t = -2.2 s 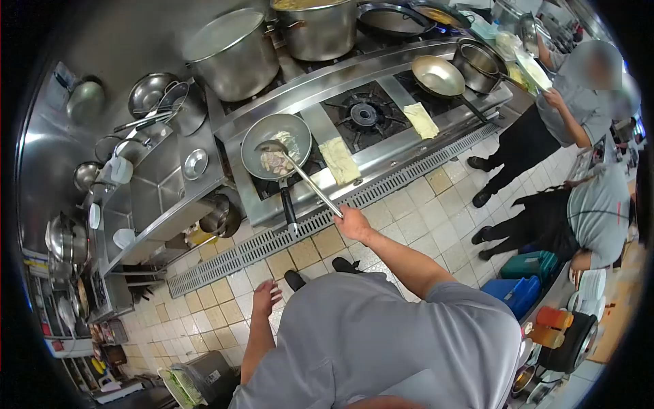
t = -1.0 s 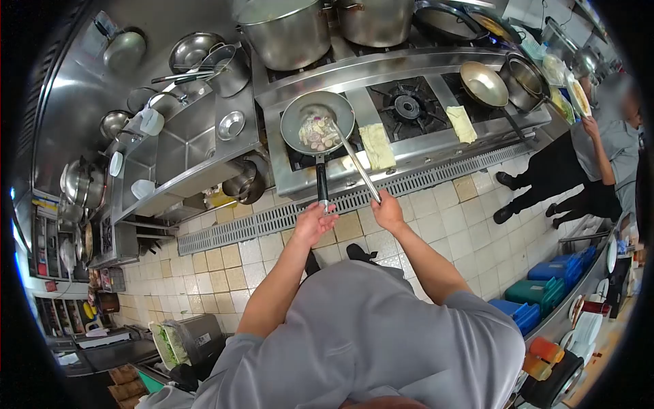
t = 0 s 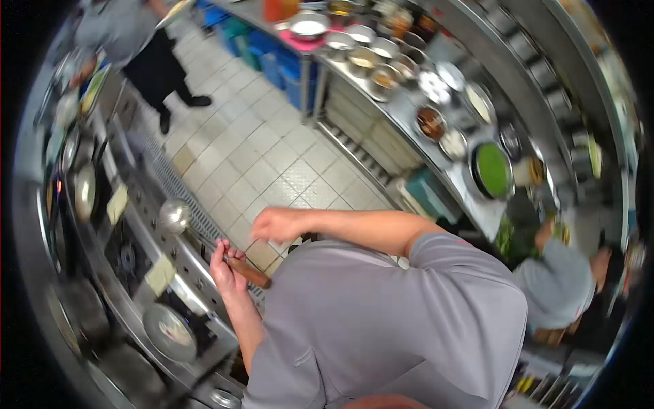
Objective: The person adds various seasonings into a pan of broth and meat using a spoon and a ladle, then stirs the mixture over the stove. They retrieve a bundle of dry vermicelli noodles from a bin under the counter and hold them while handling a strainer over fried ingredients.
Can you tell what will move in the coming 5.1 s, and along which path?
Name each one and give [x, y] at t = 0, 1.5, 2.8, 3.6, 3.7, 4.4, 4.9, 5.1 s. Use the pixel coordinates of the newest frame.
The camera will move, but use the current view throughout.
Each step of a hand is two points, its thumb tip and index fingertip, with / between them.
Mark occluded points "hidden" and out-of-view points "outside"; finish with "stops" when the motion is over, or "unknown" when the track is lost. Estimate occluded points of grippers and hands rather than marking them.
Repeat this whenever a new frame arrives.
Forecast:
long steel ladle with wooden handle: [208, 245] [369, 34] [393, 48] [424, 70] [427, 71] [420, 58] [428, 66] [430, 66]
metal spoon coated in dark sauce: hidden [436, 130] [420, 145] [441, 123] [444, 125] [420, 139] [442, 120] [441, 125]
left hand: [219, 245]/[220, 241] outside/[335, 1] [370, 25]/[373, 34] [407, 47]/[407, 55] [410, 47]/[410, 55] [393, 26]/[397, 31] [407, 33]/[408, 41] [409, 35]/[412, 43]
right hand: [253, 236]/[261, 241] [452, 128]/[450, 128] [436, 143]/[435, 145] [461, 131]/[459, 132] [464, 134]/[462, 134] [441, 141]/[439, 144] [459, 129]/[460, 130] [457, 135]/[458, 135]

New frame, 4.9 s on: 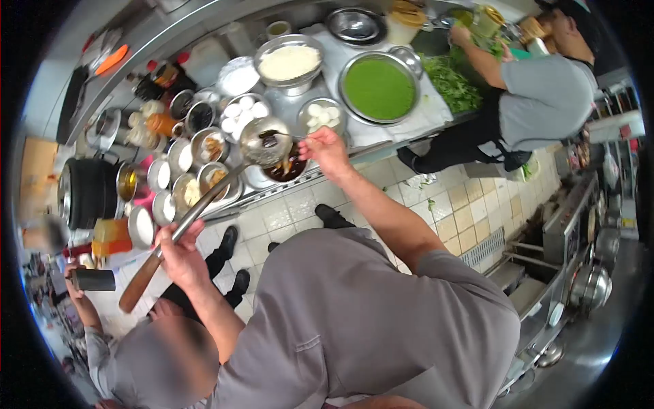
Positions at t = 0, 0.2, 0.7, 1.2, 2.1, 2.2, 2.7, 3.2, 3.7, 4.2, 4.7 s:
long steel ladle with wooden handle: [208, 196] [209, 202] [141, 245] [100, 274] [88, 254] [89, 250] [89, 241] [90, 235] [91, 229] [95, 220] [103, 201]
metal spoon coated in dark sauce: [287, 135] [293, 136] [299, 153] stops
small metal seasoning spoon: hidden hidden hidden [160, 198] [128, 201] [128, 190] [177, 193] [185, 196] [156, 163] [178, 155] [173, 138]
left hand: [163, 233]/[173, 224] [166, 235]/[177, 226] [118, 294]/[123, 282] [90, 307]/[94, 301] [78, 268]/[81, 264] [79, 264]/[82, 261] [76, 256]/[79, 252] [75, 251]/[78, 248] [82, 238]/[85, 236] [80, 237]/[84, 234] [86, 213]/[92, 212]
right hand: [307, 139]/[308, 137] [313, 141]/[314, 140] [295, 143]/[298, 134] [161, 192]/[165, 192] [138, 187]/[140, 190] [138, 185]/[140, 183] [186, 187]/[188, 188] [200, 184]/[200, 187] [171, 156]/[173, 154] [191, 139]/[192, 144] [183, 131]/[186, 132]

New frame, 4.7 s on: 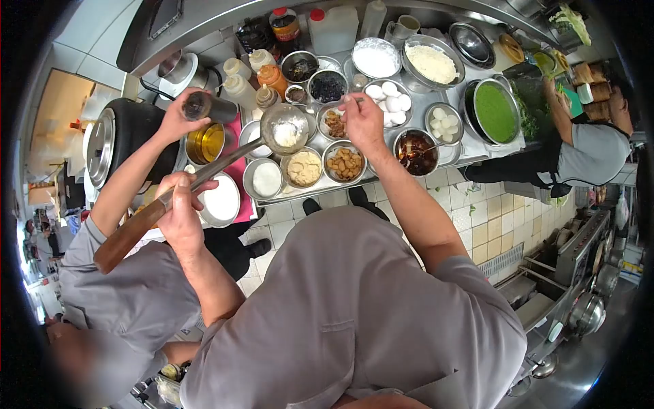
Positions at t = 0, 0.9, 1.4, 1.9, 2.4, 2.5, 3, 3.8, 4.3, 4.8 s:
long steel ladle with wooden handle: [220, 164] [197, 190] [196, 220] [319, 376] [449, 408] outside [412, 408] [406, 406] outside [474, 400]
gray frying pan with black handle: hidden hidden hidden [400, 399] [400, 399] [400, 399] [400, 399] [400, 400] [424, 393] [471, 382]
small metal seasoning spoon: [337, 103] [311, 112] [300, 129] hidden hidden hidden hidden hidden hidden hidden
left hand: [180, 179]/[190, 178] [164, 208]/[172, 204] [165, 243]/[174, 238] [318, 390]/[319, 379] [462, 406]/[459, 406] outside [414, 403]/[412, 402] [412, 387]/[412, 392] [453, 382]/[455, 380] [485, 369]/[486, 367]
right hand: [346, 99]/[344, 100] [335, 99]/[328, 104] [299, 105]/[301, 87] [213, 137]/[198, 121] [222, 134]/[210, 120] [228, 136]/[217, 122] [259, 139]/[251, 128] [410, 389]/[400, 392] [428, 399]/[426, 397] [468, 397]/[467, 393]

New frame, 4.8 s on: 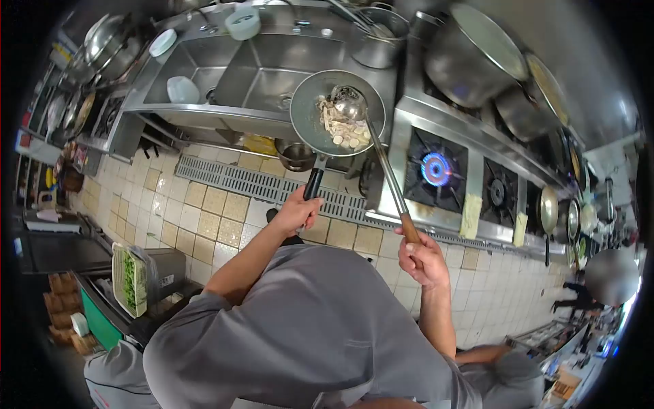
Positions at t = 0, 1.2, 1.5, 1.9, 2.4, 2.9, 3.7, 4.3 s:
long steel ladle with wooden handle: [384, 163] [192, 66] [196, 63] [209, 58] [209, 49] [214, 49] [222, 49] [239, 66]
gray frying pan with black handle: [336, 116] [181, 65] [185, 62] [214, 52] [252, 57] stops
left hand: [322, 201]/[317, 200] [193, 87]/[189, 91] [192, 85]/[189, 87] [193, 87]/[190, 88] [216, 91]/[213, 92] stops
right hand: [410, 247]/[398, 232] [303, 24]/[303, 21] [258, 32]/[257, 31] [216, 60]/[217, 69] [211, 57]/[208, 60] [215, 56]/[213, 59] [216, 69]/[223, 69] [226, 114]/[241, 98]

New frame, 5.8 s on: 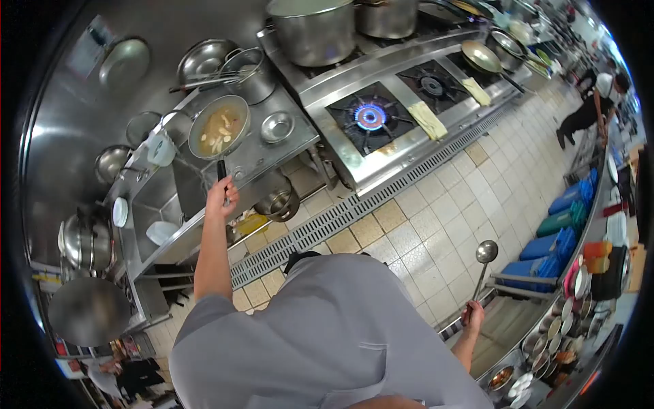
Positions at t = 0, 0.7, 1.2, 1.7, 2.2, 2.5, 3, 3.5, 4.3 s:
long steel ladle with wooden handle: [479, 284] [440, 324] [430, 326] [441, 193] [395, 131] [343, 133] [336, 104] [349, 106] [349, 107]
gray frying pan with black handle: [220, 130] [363, 107] [379, 109] stops
left hand: [230, 177]/[227, 181] [352, 160]/[349, 161] [385, 157]/[380, 160] [376, 161]/[379, 166] [188, 147]/[194, 146] [164, 138]/[167, 137] [196, 116]/[202, 115] [197, 114]/[205, 115] [220, 140]/[222, 141]
right hand: [472, 303]/[473, 298] [428, 337]/[427, 335] [417, 342]/[415, 343] [422, 246]/[436, 234] [393, 167]/[404, 153] [351, 151]/[350, 152] [324, 128]/[336, 128] [321, 155]/[339, 145] [327, 156]/[343, 145]

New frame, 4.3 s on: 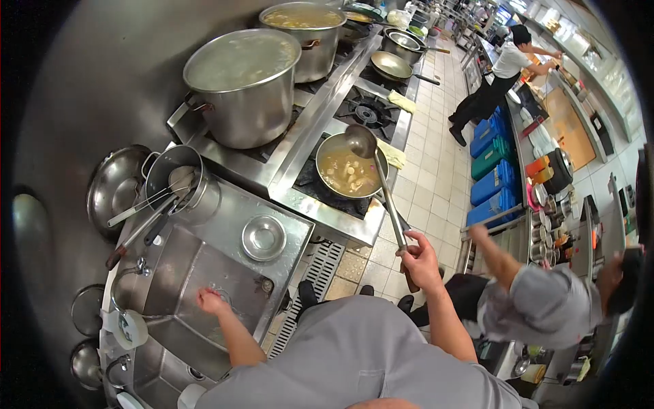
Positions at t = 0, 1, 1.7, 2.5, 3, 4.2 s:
long steel ladle with wooden handle: [387, 195] [438, 180] [475, 168] [446, 140] [450, 149] [452, 151]
left hand: [200, 286]/[201, 285] [456, 203]/[451, 196] [413, 187]/[408, 192] [395, 164]/[390, 172] stops
right hand: [403, 254]/[405, 235] [466, 214]/[464, 202] [497, 184]/[497, 185] [446, 144]/[448, 145] [448, 151]/[450, 152] [451, 153]/[453, 154]

